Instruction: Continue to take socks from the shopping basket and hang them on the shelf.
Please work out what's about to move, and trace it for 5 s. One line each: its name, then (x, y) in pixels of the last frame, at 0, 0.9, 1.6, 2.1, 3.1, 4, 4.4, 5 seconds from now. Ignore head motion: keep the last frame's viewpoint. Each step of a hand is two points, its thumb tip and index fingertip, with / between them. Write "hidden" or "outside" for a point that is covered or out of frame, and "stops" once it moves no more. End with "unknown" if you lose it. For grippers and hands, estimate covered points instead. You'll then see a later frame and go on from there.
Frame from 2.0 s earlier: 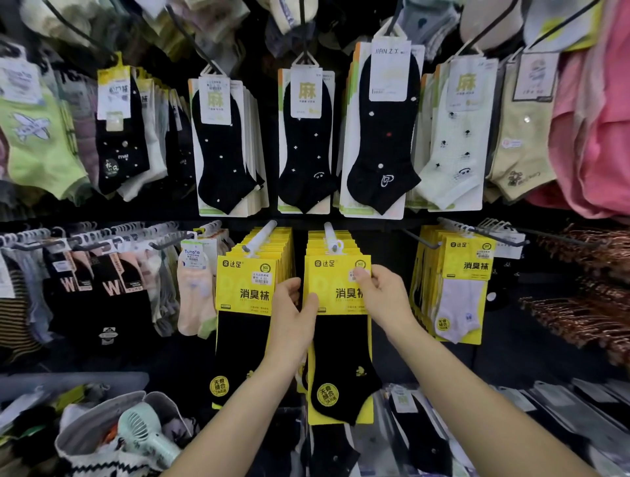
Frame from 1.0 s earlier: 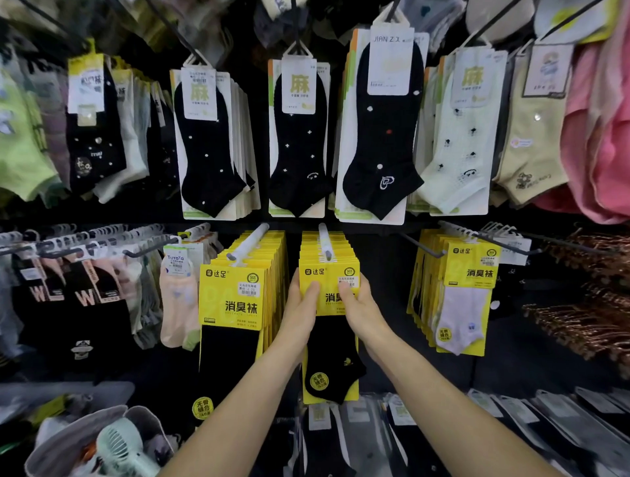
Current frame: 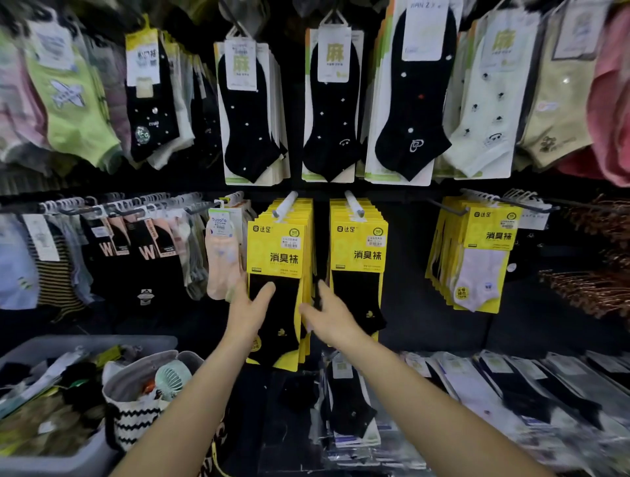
black socks on yellow card: hidden outside outside outside outside outside outside (398, 345)
left hand: (272, 284)/(270, 266) outside outside outside outside outside (362, 413)/(354, 400) (324, 279)/(318, 279)
right hand: (296, 302)/(310, 275) outside outside outside outside outside (389, 411)/(391, 408) (405, 279)/(398, 280)

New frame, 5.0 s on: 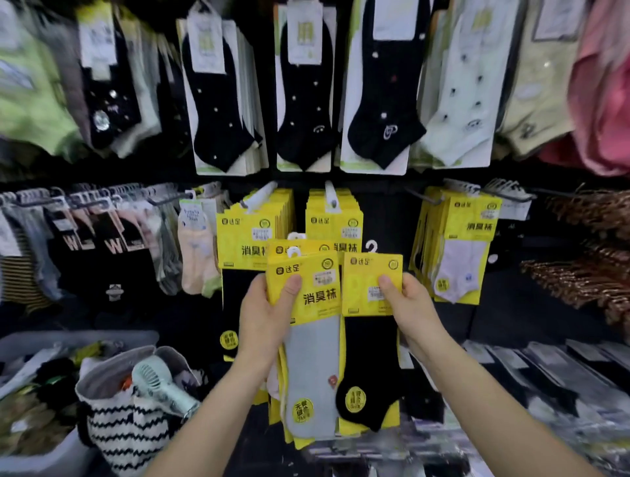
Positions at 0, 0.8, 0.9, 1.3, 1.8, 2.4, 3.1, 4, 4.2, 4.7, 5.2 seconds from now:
black socks on yellow card: (371, 339) (341, 283) (340, 276) (349, 219) hidden hidden hidden hidden hidden hidden hidden
grey socks on yellow card: (310, 346) (286, 306) (293, 301) (325, 309) (323, 310) (334, 284) (330, 219) (330, 219) (330, 219) hidden hidden
cream socks on yellow card: hidden hidden hidden hidden hidden (264, 316) (277, 323) (327, 325) (331, 319) (332, 290) (344, 289)
pale pink socks on yellow card: hidden hidden hidden hidden hidden hidden hidden (285, 349) (289, 348) (257, 316) (291, 310)
left hand: (292, 273)/(287, 273) (262, 234)/(260, 234) (265, 233)/(263, 234) (303, 238)/(295, 237) (308, 249)/(299, 241) (252, 248)/(248, 232) (266, 251)/(263, 241) (315, 272)/(307, 262) (304, 267)/(301, 264) (241, 261)/(243, 248) (275, 251)/(274, 249)
right hand: (380, 271)/(374, 273) (341, 229)/(347, 238) (342, 233)/(353, 240) (320, 237)/(333, 243) (335, 219)/(337, 221) (344, 190)/(340, 192) (347, 195)/(345, 202) (337, 233)/(337, 240) (348, 215)/(347, 224) (337, 200)/(337, 208) (342, 213)/(357, 205)

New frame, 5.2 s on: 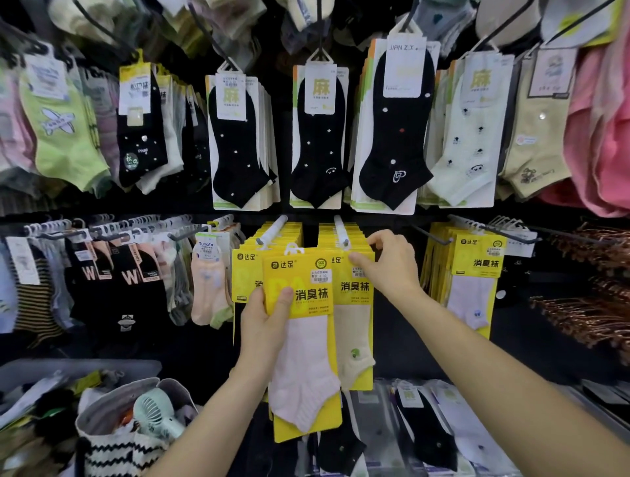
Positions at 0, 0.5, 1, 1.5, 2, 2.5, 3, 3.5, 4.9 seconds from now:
pale pink socks on yellow card: (302, 346) (357, 349) (347, 351) (345, 331) (349, 322) (370, 351) (370, 351) (370, 351) hidden
black socks on yellow card: hidden hidden hidden (274, 358) (296, 356) (332, 354) (349, 330) (337, 330) hidden
white socks on yellow card: hidden hidden hidden hidden hidden hidden (295, 335) (269, 328) (347, 326)
left hand: (288, 286)/(288, 285) (330, 294)/(334, 288) (324, 300)/(327, 297) (251, 298)/(260, 278) (279, 296)/(285, 286) (320, 291)/(321, 286) (281, 299)/(279, 292) (261, 296)/(266, 280) (342, 310)/(313, 275)
right hand: (353, 249)/(367, 242) (369, 269)/(385, 276) (363, 251)/(362, 260) (346, 235)/(348, 244) (348, 256)/(363, 246) (348, 272)/(361, 273) (366, 253)/(373, 261) (360, 263)/(378, 267) (354, 254)/(364, 241)

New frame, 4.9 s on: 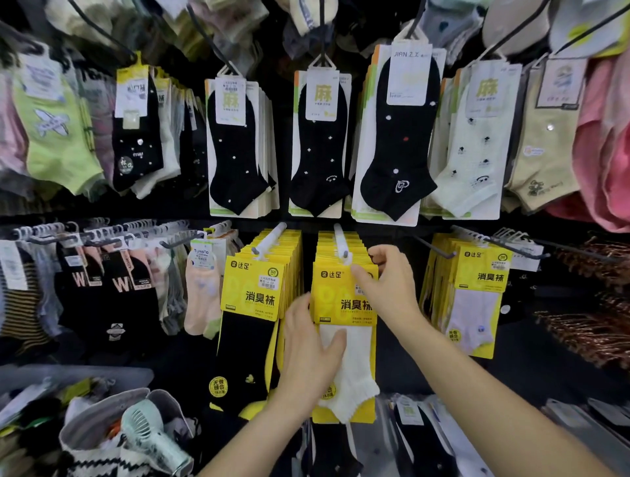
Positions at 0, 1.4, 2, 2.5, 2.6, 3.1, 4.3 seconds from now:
left hand: (340, 324)/(310, 287) (332, 418)/(307, 389) outside outside outside outside outside
right hand: (353, 265)/(365, 252) (367, 407)/(384, 376) outside outside outside outside outside

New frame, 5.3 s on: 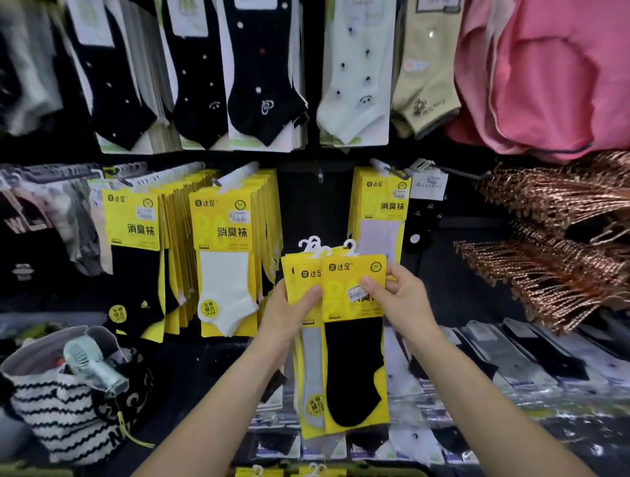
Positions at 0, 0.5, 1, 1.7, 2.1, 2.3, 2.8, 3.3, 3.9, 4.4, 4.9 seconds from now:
black socks on yellow card: (354, 342) (348, 258) (333, 229) hidden hidden hidden hidden hidden hidden hidden hidden
grey socks on yellow card: (311, 354) (269, 290) (292, 291) (327, 259) (324, 236) (324, 236) (324, 236) hidden hidden hidden hidden
cream socks on yellow card: hidden hidden hidden (261, 283) (278, 279) (297, 286) (343, 275) (330, 252) (321, 191) hidden hidden
grey socks on yellow card: hidden hidden hidden hidden hidden hidden (266, 272) (281, 272) (333, 277) (323, 256) (312, 200)
white butterfly socks on yellow card: hidden hidden hidden hidden hidden hidden hidden hidden (286, 278) (265, 282) (316, 301)
left hand: (319, 283)/(310, 273) (252, 216)/(246, 211) (284, 219)/(276, 215) (236, 212)/(241, 213) (256, 208)/(262, 205) (281, 213)/(283, 212) (240, 207)/(252, 211) (259, 206)/(270, 209) (262, 215)/(269, 219) (243, 218)/(250, 221) (315, 234)/(318, 239)
right hand: (363, 273)/(365, 269) (352, 197)/(357, 189) (324, 210)/(333, 209) (337, 197)/(339, 199) (327, 197)/(339, 196) (303, 213)/(317, 213) (353, 205)/(362, 218) (341, 198)/(349, 202) (354, 208)/(357, 211) (335, 199)/(337, 204) (327, 202)/(328, 208)

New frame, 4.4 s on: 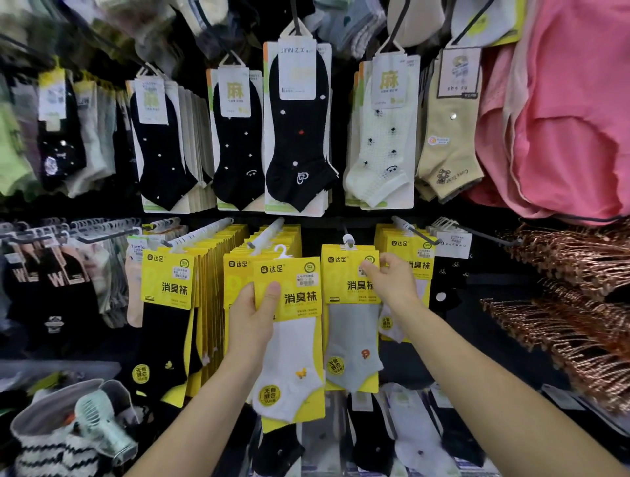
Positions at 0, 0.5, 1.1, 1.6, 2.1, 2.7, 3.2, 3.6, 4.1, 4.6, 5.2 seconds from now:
grey socks on yellow card: (351, 318) (343, 263) hidden hidden hidden hidden hidden hidden hidden hidden hidden
white butterfly socks on yellow card: (289, 342) (343, 364) (349, 333) (347, 331) (345, 329) (347, 319) (345, 339) stops
left hand: (275, 280)/(282, 283) (346, 297)/(349, 303) (341, 271)/(346, 280) (334, 275)/(341, 284) (331, 278)/(337, 290) (329, 323)/(331, 332) outside/(311, 466) outside outside outside outside
right hand: (362, 260)/(365, 264) (358, 265)/(359, 272) (359, 237)/(359, 242) (350, 246)/(352, 248) (352, 248)/(353, 250) (356, 313)/(355, 311) (389, 467)/(399, 456) outside outside outside outside

